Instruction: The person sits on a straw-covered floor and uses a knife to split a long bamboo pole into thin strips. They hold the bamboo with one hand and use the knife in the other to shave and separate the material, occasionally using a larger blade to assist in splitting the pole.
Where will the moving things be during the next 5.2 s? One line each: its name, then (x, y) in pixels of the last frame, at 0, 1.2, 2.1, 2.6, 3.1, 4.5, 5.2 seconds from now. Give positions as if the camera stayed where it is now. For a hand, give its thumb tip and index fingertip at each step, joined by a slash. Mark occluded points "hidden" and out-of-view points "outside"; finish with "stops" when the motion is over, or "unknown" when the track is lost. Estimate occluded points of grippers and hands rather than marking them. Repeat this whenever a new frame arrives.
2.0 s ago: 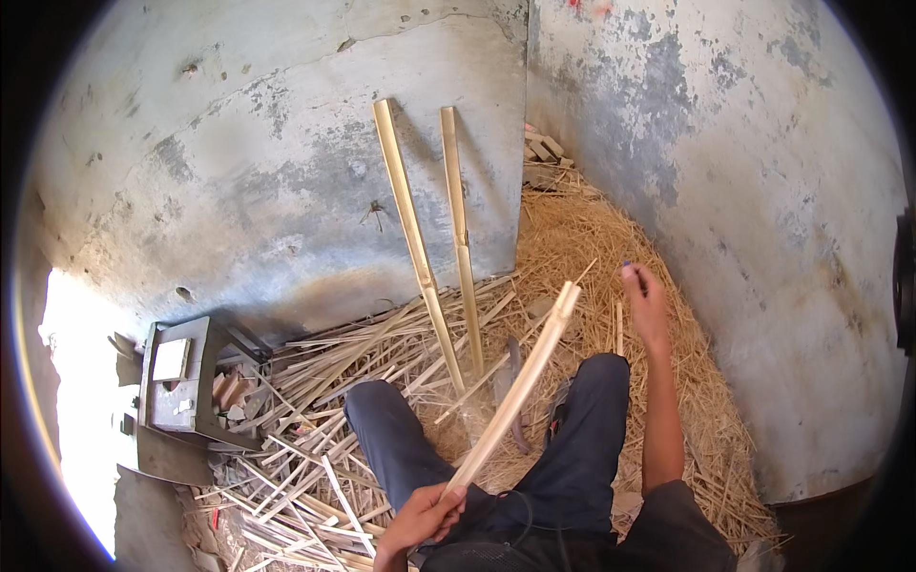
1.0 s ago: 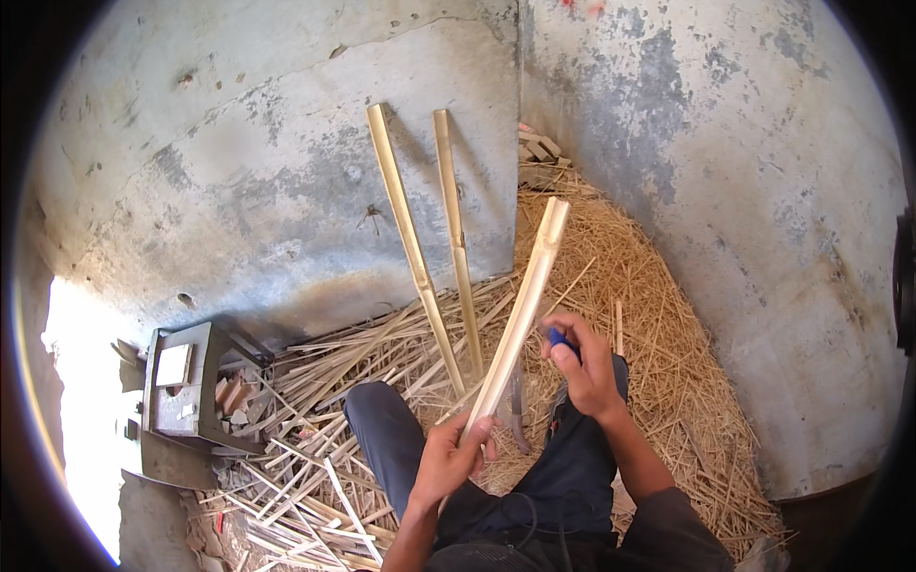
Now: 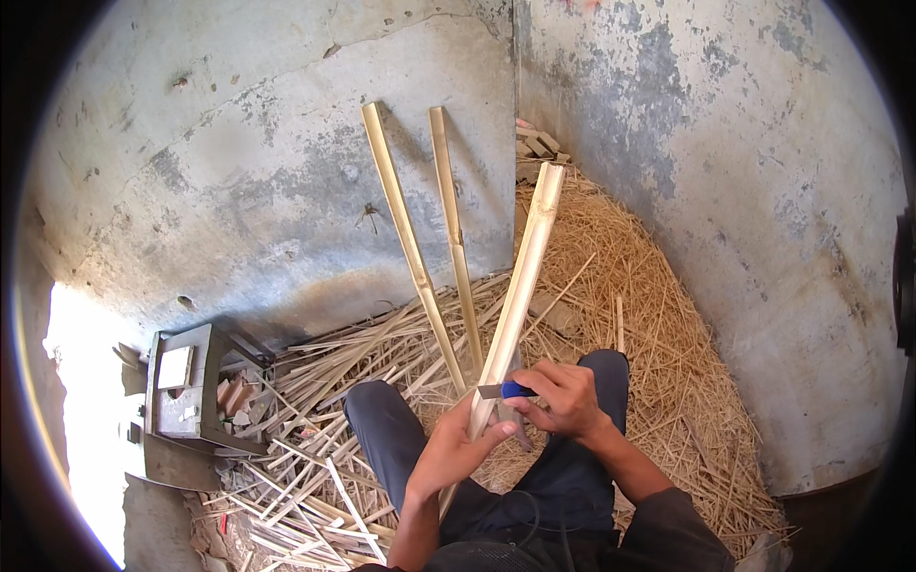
split bamboo strip: (499, 357) (497, 361) (487, 426) (484, 376) (490, 374) (471, 419) (473, 418)
blue utility knife: (515, 389) (512, 391) (631, 266) (511, 393) (504, 398) (543, 318) (546, 316)
left hand: (509, 412)/(506, 407) (496, 408)/(476, 403) (480, 464)/(466, 470) (474, 421)/(475, 436) (484, 407)/(480, 425) (461, 451)/(458, 473) (469, 448)/(467, 470)
right hand: (504, 401)/(515, 379) (504, 405)/(512, 382) (616, 266)/(620, 262) (499, 406)/(508, 382) (495, 411)/(505, 386) (531, 324)/(542, 310) (542, 312)/(552, 299)

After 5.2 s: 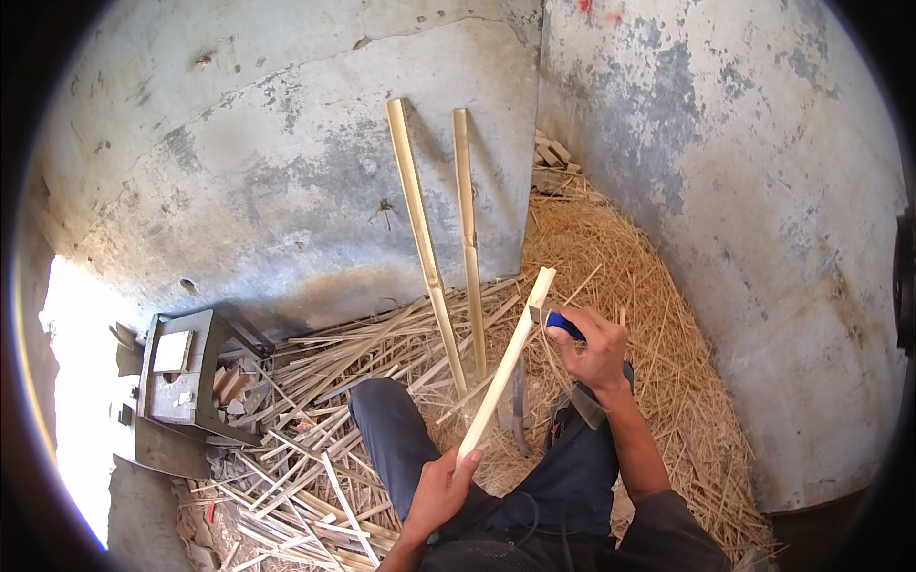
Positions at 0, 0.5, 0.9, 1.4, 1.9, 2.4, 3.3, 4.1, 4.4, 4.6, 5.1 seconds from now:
split bamboo strip: (481, 419) (463, 407) (482, 380) (508, 367) (506, 386) (506, 373) (490, 429) (528, 396) (529, 395) (525, 390) (516, 374)
blue utility knife: (560, 322) (595, 343) (581, 329) (517, 403) (562, 354) (519, 401) (594, 300) (586, 335) (580, 335) (583, 343) (536, 391)
left hand: (476, 450)/(471, 471) (458, 445)/(459, 460) (482, 422)/(470, 425) (509, 411)/(495, 407) (505, 424)/(492, 425) (507, 414)/(493, 402) (483, 458)/(477, 466) (498, 423)/(498, 459) (508, 424)/(522, 441) (508, 429)/(517, 429) (506, 421)/(502, 404)
right hand: (556, 318)/(566, 305) (587, 347)/(598, 333) (569, 335)/(570, 326) (506, 414)/(516, 392) (546, 362)/(557, 346) (510, 411)/(519, 389) (581, 298)/(588, 285) (552, 342)/(539, 310) (547, 342)/(537, 313) (558, 344)/(551, 319) (523, 404)/(534, 378)

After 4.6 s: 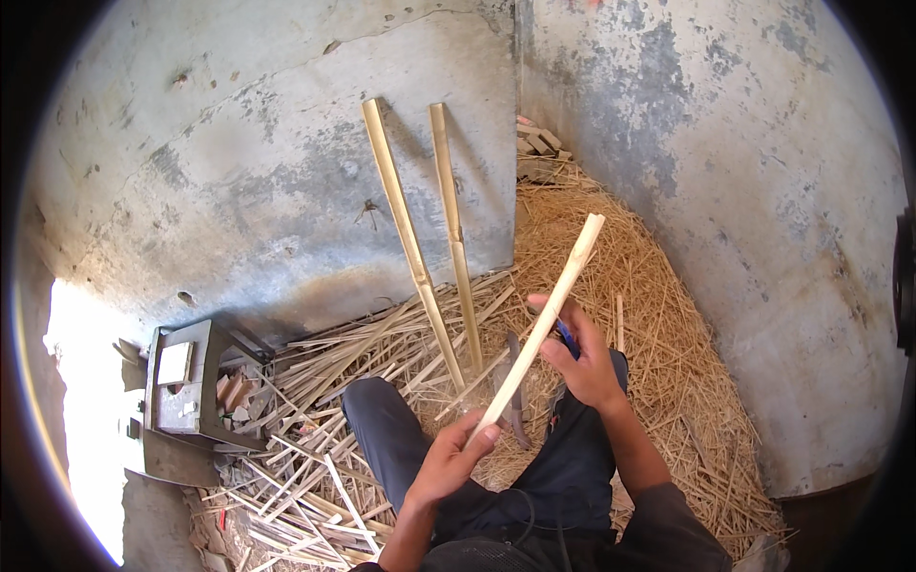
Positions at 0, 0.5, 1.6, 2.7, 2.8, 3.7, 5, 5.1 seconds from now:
split bamboo strip: (510, 386) (501, 370) (474, 390) (484, 426) (483, 430) (493, 397) (477, 391) (475, 397)
blue utility knife: (567, 336) (521, 387) (541, 356) (630, 256) (636, 253) (574, 312) (513, 372) (518, 364)
left hand: (494, 426)/(505, 425) (492, 418)/(489, 400) (476, 428)/(460, 421) (476, 460)/(463, 458) (473, 464)/(460, 462) (483, 434)/(480, 444) (475, 415)/(474, 423) (474, 420)/(472, 427)
right hand: (540, 338)/(533, 312) (508, 400)/(519, 374) (528, 365)/(534, 343) (614, 254)/(619, 253) (621, 251)/(623, 251) (544, 319)/(531, 306) (501, 385)/(510, 361) (506, 379)/(515, 355)

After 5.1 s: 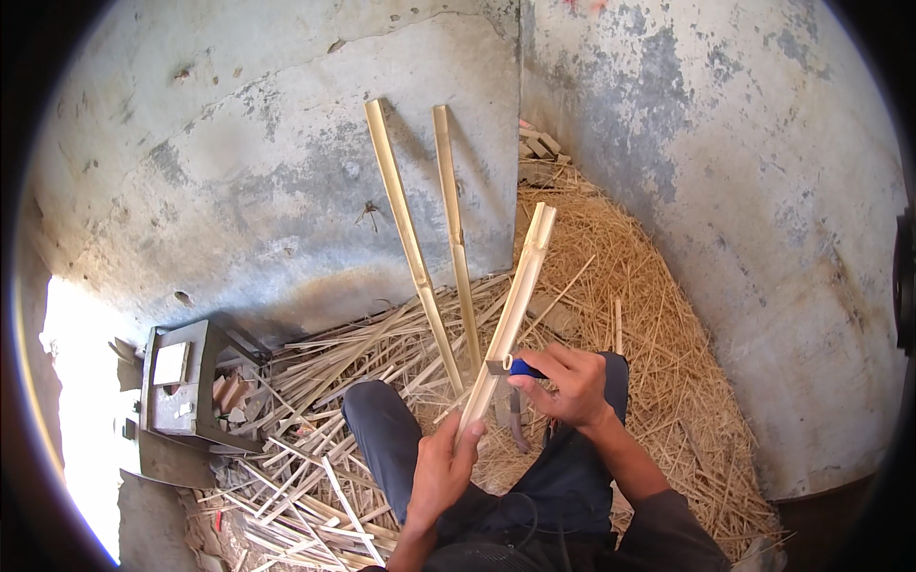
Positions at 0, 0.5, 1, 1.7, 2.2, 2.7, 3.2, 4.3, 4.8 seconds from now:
split bamboo strip: (478, 400) (474, 437) (465, 417) (484, 408) (482, 407) (476, 409) (464, 425) (475, 430) (480, 425)
blue utility knife: (522, 368) (587, 292) (574, 338) (564, 346) (525, 387) (515, 386) (512, 382) (552, 338) (554, 355)
left hand: (478, 424)/(475, 431) (469, 462)/(471, 472) (463, 442)/(468, 458) (492, 411)/(501, 412) (494, 408)/(501, 410) (487, 411)/(495, 417) (474, 428)/(479, 433) (474, 430)/(485, 448) (488, 418)/(500, 421)
right hand: (510, 383)/(519, 359) (578, 289)/(585, 280) (547, 340)/(540, 331) (526, 354)/(525, 347) (511, 401)/(522, 376) (504, 401)/(518, 376) (502, 395)/(515, 372) (521, 347)/(511, 334) (531, 362)/(531, 344)

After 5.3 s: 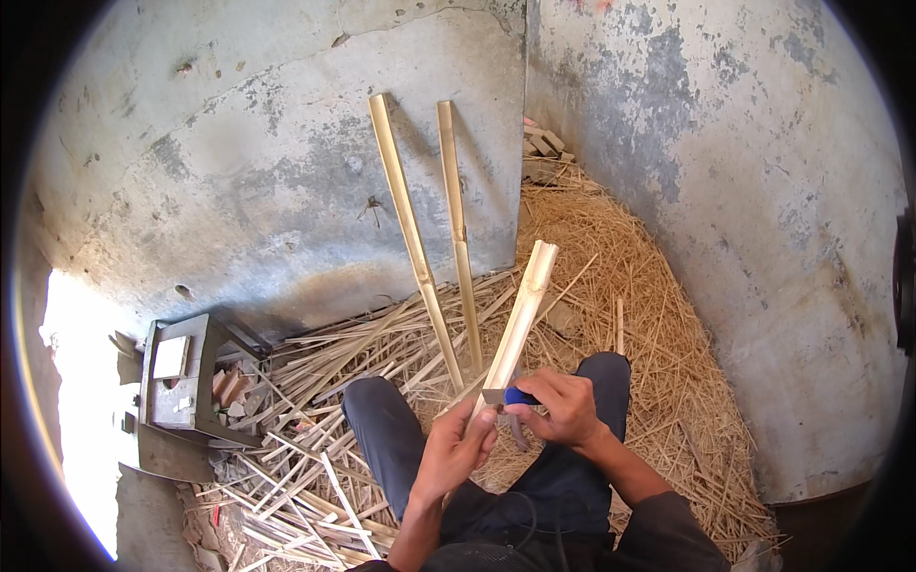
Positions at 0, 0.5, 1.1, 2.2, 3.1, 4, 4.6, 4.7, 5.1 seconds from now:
split bamboo strip: (481, 415) (481, 416) (471, 447) (461, 441) (426, 445) (470, 428) (471, 417) stops
blue utility knife: (517, 396) (514, 397) (549, 353) (537, 346) (609, 291) (564, 336) (516, 398) stops
left hand: (490, 408)/(502, 413) (485, 412)/(495, 430) (479, 441)/(486, 460) (469, 442)/(475, 460) (432, 449)/(442, 465) (480, 427)/(488, 436) (479, 420)/(486, 425) (481, 417)/(488, 425) (480, 417)/(489, 433)
right hand: (504, 409)/(515, 386) (503, 409)/(514, 388) (535, 362)/(550, 344) (522, 355)/(538, 338) (591, 289)/(586, 281) (526, 346)/(519, 348) (500, 411)/(510, 387) stops

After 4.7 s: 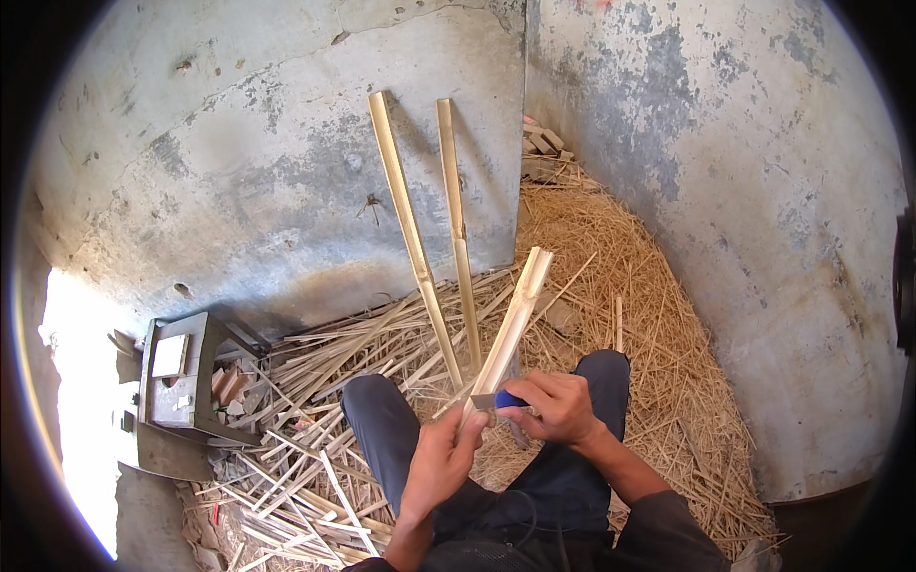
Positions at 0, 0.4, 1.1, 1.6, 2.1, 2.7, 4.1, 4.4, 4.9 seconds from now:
split bamboo strip: (472, 413) (476, 412) (470, 457) (469, 435) (503, 407) (514, 348) (528, 319) (523, 324) (507, 390)
blue utility knife: (508, 399) (512, 394) (605, 273) (557, 339) (651, 285) (602, 334) (518, 387) (524, 377) (656, 258)
left hand: (480, 415)/(487, 422) (479, 414)/(488, 430) (474, 459)/(480, 476) (478, 432)/(485, 444) (441, 483)/(428, 435) (454, 425)/(455, 448) (481, 421)/(470, 428) (477, 424)/(464, 431) (457, 468)/(447, 479)
right hand: (497, 411)/(506, 388) (500, 406)/(511, 383) (595, 277)/(597, 267) (532, 340)/(517, 331) (623, 281)/(604, 284) (594, 340)/(589, 331) (508, 399)/(520, 374) (513, 386)/(527, 366) (642, 252)/(642, 254)

